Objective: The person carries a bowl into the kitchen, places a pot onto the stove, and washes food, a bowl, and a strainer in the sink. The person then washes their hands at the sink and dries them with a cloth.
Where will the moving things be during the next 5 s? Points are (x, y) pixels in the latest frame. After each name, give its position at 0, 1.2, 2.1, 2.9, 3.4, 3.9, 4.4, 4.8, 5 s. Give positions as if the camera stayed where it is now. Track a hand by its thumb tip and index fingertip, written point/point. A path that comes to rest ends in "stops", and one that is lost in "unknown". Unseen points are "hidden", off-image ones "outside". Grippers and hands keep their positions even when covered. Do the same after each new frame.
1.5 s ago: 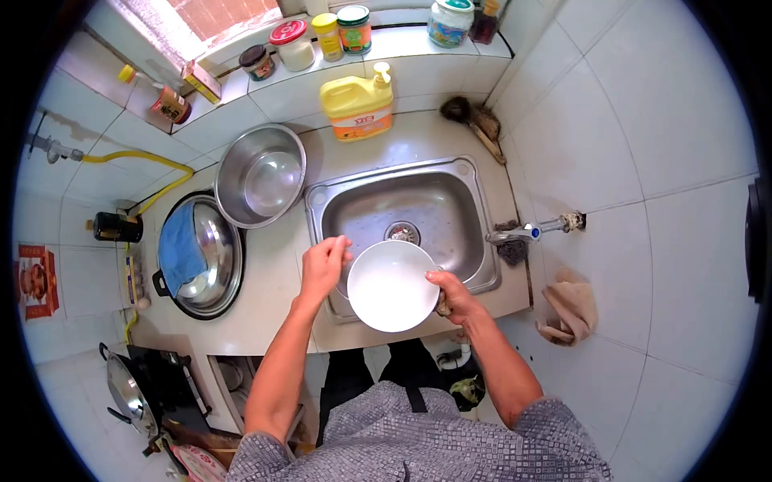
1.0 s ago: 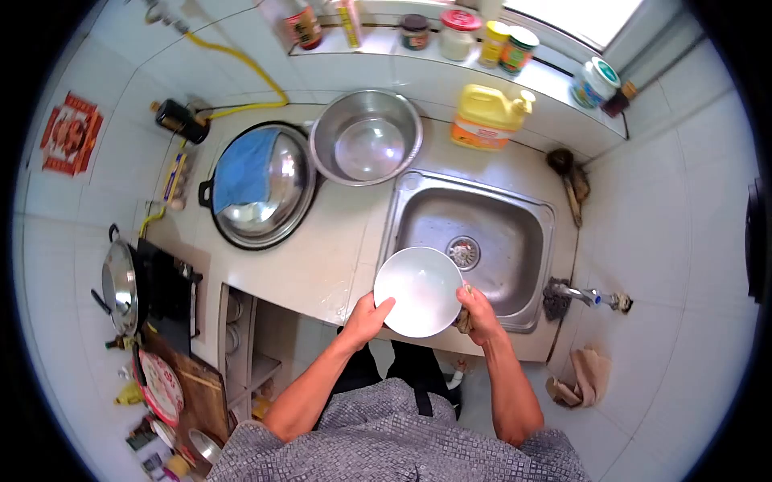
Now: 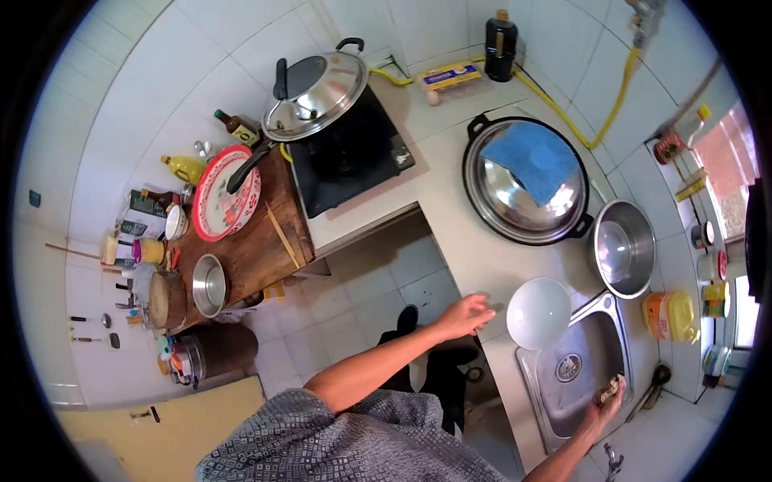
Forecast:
white ceramic bowl: (538, 313) (538, 313) (538, 313) (540, 314) (512, 304) (392, 273) (482, 295) (546, 306) (557, 310)
beige dishcloth: (610, 390) (442, 311) (271, 246) stops
pair of wooden chopsticks: (282, 234) (271, 238) (371, 278) (535, 390) (537, 384) (538, 365) (600, 299) (613, 322) (625, 334)
large steel basin: (624, 248) (624, 248) (624, 248) (624, 248) (624, 248) (624, 248) (623, 250) (626, 262) (631, 271)
left hand: (491, 312)/(485, 299) (276, 252)/(270, 248) (365, 299)/(375, 296) (518, 322)/(508, 314) (482, 307)/(486, 308) (358, 273)/(364, 276) (445, 293)/(450, 292) (512, 304)/(513, 305) (527, 307)/(526, 308)
right hand: (621, 380)/(620, 376) (446, 297)/(451, 288) (392, 255)/(378, 255) (555, 365)/(555, 359) (547, 361)/(546, 358) (551, 340)/(535, 349) (610, 282)/(605, 282) (619, 306)/(617, 307) (629, 320)/(627, 322)

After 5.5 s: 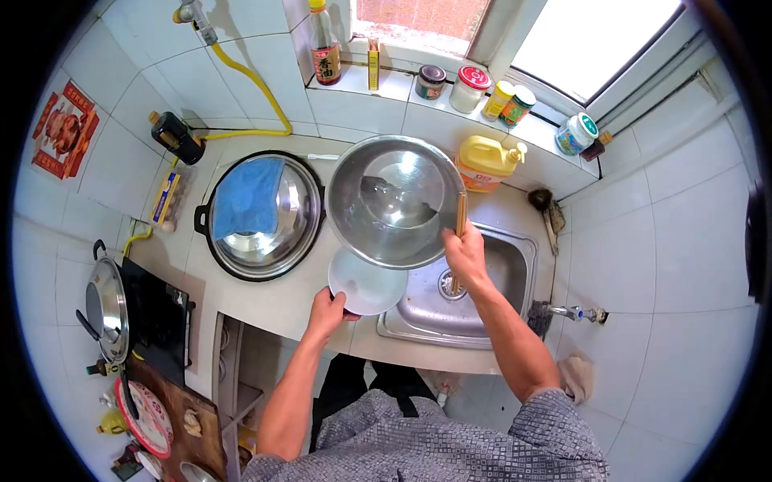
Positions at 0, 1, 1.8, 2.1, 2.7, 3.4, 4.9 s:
white ceramic bowl: (368, 282) (363, 282) (355, 285) (348, 282) (338, 283) (389, 277) (474, 301)
pair of wooden chopsticks: (460, 239) (459, 252) (452, 252) (446, 251) (412, 228) (405, 280) (493, 294)
large steel basin: (396, 201) (397, 205) (389, 209) (394, 204) (380, 179) stops
left hand: (342, 294)/(350, 291) (338, 288)/(344, 285) (331, 293)/(338, 288) (325, 295)/(331, 289) (314, 299)/(321, 293) (362, 288)/(369, 284) (445, 301)/(443, 300)
right hand: (448, 233)/(448, 230) (449, 242)/(447, 235) (442, 239)/(440, 231) (435, 236)/(432, 234) (403, 210)/(401, 214) (411, 290)/(406, 281) (515, 255)/(496, 272)

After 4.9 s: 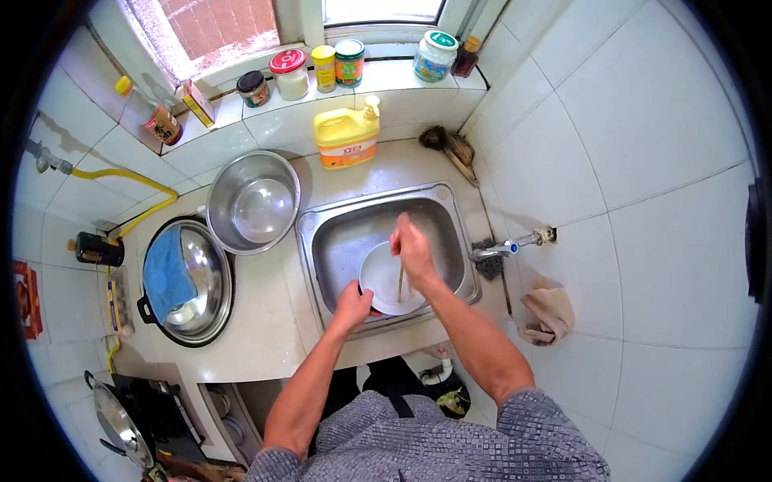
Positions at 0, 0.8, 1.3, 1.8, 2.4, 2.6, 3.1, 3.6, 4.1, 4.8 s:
white ceramic bowl: (393, 278) (397, 270) (391, 283) (391, 284) (387, 283) (387, 281) (379, 271) (392, 250) (396, 250) (394, 256)
pair of wooden chopsticks: (402, 268) (383, 276) (381, 272) (380, 268) (368, 252) (363, 246) (424, 262) (426, 252) (427, 259) (428, 261)
left hand: (368, 290)/(370, 287) (368, 290)/(370, 285) (364, 293)/(363, 291) (363, 296)/(363, 293) (358, 297)/(358, 292) (361, 295)/(363, 291) (357, 292)/(360, 278) (385, 273)/(383, 287) (373, 255)/(367, 253) (373, 262)/(374, 243)
right hand: (406, 217)/(397, 242) (387, 281)/(388, 278) (378, 265)/(385, 276) (372, 266)/(381, 275) (367, 262)/(366, 277) (367, 262)/(375, 277) (401, 277)/(409, 264) stops

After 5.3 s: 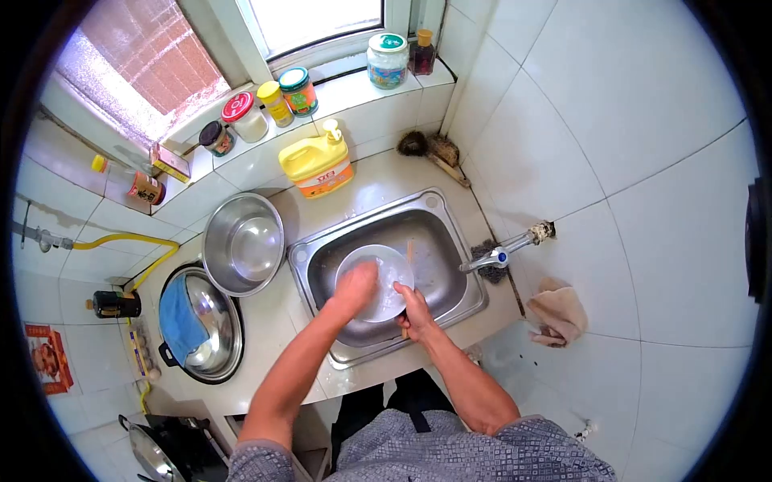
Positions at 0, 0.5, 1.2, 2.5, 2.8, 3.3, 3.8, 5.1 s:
white ceramic bowl: (376, 283) (385, 285) (380, 293) (419, 307) (386, 326) (330, 404) outside outside
pair of wooden chopsticks: (410, 280) (419, 283) (387, 302) (418, 360) hidden hidden hidden (342, 432)
left hand: (371, 277)/(370, 269) (375, 310)/(378, 292) (359, 297)/(361, 284) (425, 339)/(424, 294) (402, 354)/(395, 314) (365, 427)/(323, 408) outside outside
right hand: (396, 286)/(393, 289) (419, 275)/(403, 287) (400, 308)/(399, 307) (425, 283)/(406, 278) (404, 288)/(386, 284) (379, 294)/(364, 293) (352, 351)/(342, 331) (305, 429)/(312, 428)

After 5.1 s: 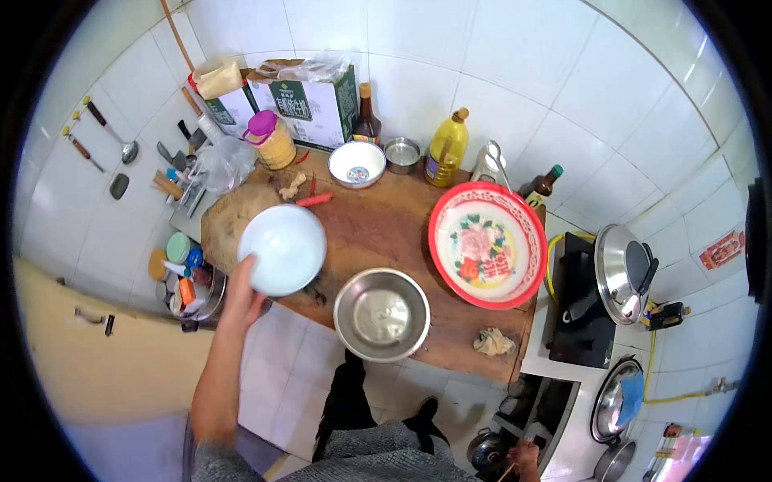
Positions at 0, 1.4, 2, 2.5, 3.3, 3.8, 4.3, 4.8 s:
white ceramic bowl: (282, 249) (359, 160) stops
pair of wooden chopsticks: (508, 471) hidden (228, 212) (149, 185) hidden hidden hidden hidden
small steel basin: (381, 315) (381, 315) (381, 315) (381, 315) (384, 314) (399, 338) (476, 441) (546, 467)
left hand: (253, 256)/(264, 253) (358, 209)/(359, 214) (215, 226)/(223, 221) (153, 188)/(153, 190) (171, 212)/(173, 218) (185, 205)/(187, 210) (221, 190)/(225, 190) (482, 364)/(490, 351)
right hand: (523, 440)/(518, 442) (545, 376)/(538, 387) (231, 212)/(236, 209) (258, 253)/(272, 246) (371, 351)/(365, 353) (376, 373)/(372, 368) (445, 461)/(441, 458) outside/(517, 481)

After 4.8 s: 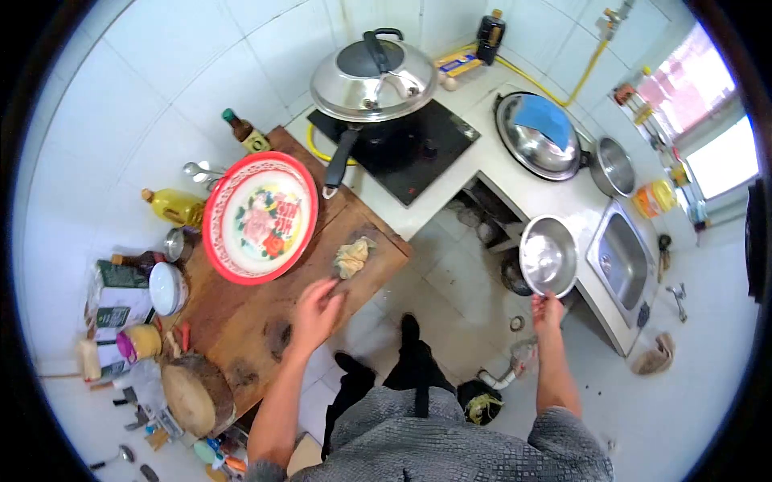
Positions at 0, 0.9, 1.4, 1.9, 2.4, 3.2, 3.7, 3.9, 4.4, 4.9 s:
beige dishcloth: (352, 257) (334, 301) (435, 310) (513, 325) (567, 300) (646, 281) (661, 266) (641, 261) (610, 261) (605, 261)
small steel basin: (549, 257) (567, 212) (568, 214) (568, 214) (568, 214) (581, 215) (624, 250) (619, 261) (612, 267) (612, 267)
left hand: (334, 300)/(329, 284) (319, 290)/(323, 291) (430, 299)/(429, 295) (482, 346)/(481, 331) (565, 288)/(564, 278) (571, 212)/(567, 201) (616, 245)/(613, 238) (610, 255)/(608, 249) (620, 260)/(622, 247) (610, 259)/(601, 265)
right hand: (546, 291)/(544, 294) (572, 241)/(561, 244) (458, 302)/(445, 297) (540, 329)/(543, 310) (589, 308)/(578, 303) (658, 285)/(654, 282) (668, 265)/(666, 262) (650, 259)/(647, 257) (612, 264)/(614, 266) (611, 261)/(608, 266)

